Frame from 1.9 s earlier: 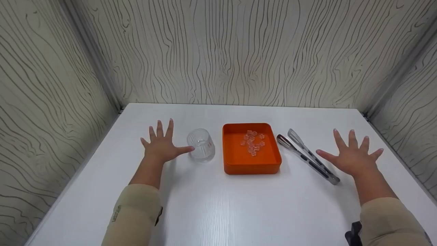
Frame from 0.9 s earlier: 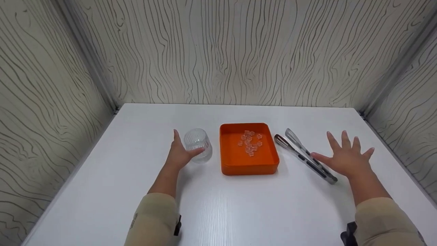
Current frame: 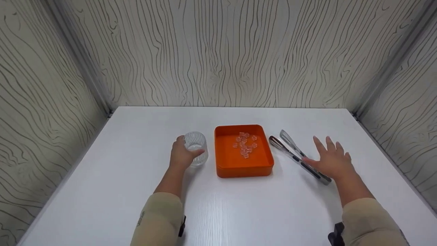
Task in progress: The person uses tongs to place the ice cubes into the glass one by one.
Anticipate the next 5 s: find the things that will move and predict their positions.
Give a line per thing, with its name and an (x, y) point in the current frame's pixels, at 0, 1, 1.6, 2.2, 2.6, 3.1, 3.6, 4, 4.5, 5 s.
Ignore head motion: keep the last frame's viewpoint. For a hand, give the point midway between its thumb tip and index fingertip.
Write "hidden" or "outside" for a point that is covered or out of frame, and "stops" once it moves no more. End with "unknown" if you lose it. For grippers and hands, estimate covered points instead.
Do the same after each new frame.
ribbed clear glass: (195, 148) (193, 156) (205, 147) (241, 173) (248, 183) (246, 189) (244, 188) (241, 185) (238, 182) (238, 182)
left hand: (199, 149) (197, 156) (210, 149) (247, 175) (254, 185) (253, 190) (250, 189) unknown
right hand: (313, 154) (308, 160) (307, 161) (308, 161) (307, 163) (307, 166) (304, 173) stops

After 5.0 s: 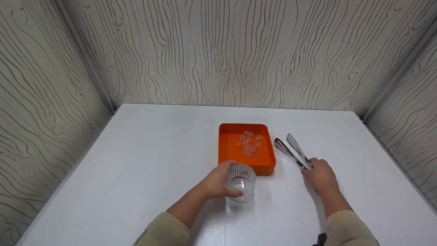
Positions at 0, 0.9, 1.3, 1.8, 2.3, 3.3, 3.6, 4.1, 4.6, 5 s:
metal tongs: (305, 161) (309, 161) (310, 154) (308, 146) (300, 145) (285, 149) (282, 152) (280, 153) stops
right hand: (309, 173) (315, 172) (316, 162) (314, 154) (305, 153) (291, 159) (289, 161) (287, 163) stops

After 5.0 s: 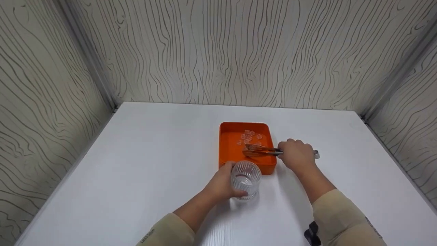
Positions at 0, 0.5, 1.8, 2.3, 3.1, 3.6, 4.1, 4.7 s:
metal tongs: (278, 152) (278, 153) (285, 151) (290, 148) (295, 149) (293, 157) stops
right hand: (285, 161) (285, 162) (292, 159) (296, 158) (301, 159) (299, 167) (295, 170) (294, 168)

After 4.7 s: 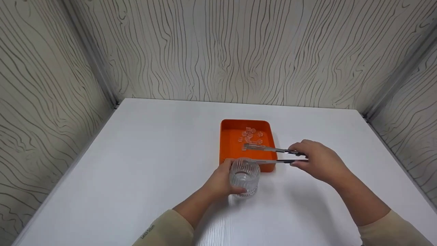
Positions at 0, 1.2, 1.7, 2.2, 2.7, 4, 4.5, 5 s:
metal tongs: (292, 156) (298, 148) (300, 148) (295, 145) (288, 144) (280, 146) (281, 147) (284, 145)
right hand: (295, 165) (301, 155) (304, 155) (299, 154) (294, 153) (288, 154) stops

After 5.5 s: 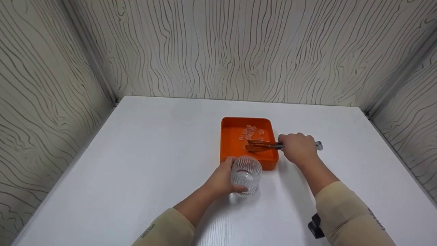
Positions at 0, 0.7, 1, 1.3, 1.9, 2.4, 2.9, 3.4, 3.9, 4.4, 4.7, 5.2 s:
metal tongs: (281, 146) (281, 146) (283, 144) (288, 143) (297, 141) (297, 141) (295, 148) (292, 155) (292, 155) (293, 154) (296, 153) (297, 148)
small clear ice cube: hidden (251, 146) (252, 145) (254, 142) (259, 137) (256, 138) (253, 147) (250, 157) (246, 177) (246, 177) hidden hidden
right hand: (288, 154) (287, 154) (289, 153) (293, 151) (302, 149) (302, 150) (299, 158) (296, 164) (294, 164) (296, 161) (299, 161) (303, 156)

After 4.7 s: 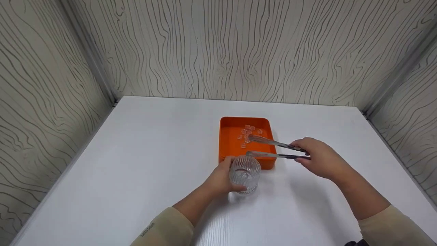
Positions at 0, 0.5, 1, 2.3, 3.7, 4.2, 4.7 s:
metal tongs: (294, 152) (295, 147) (296, 147) (279, 145) (275, 148) stops
right hand: (297, 160) (301, 155) (301, 155) (285, 155) (281, 155) stops

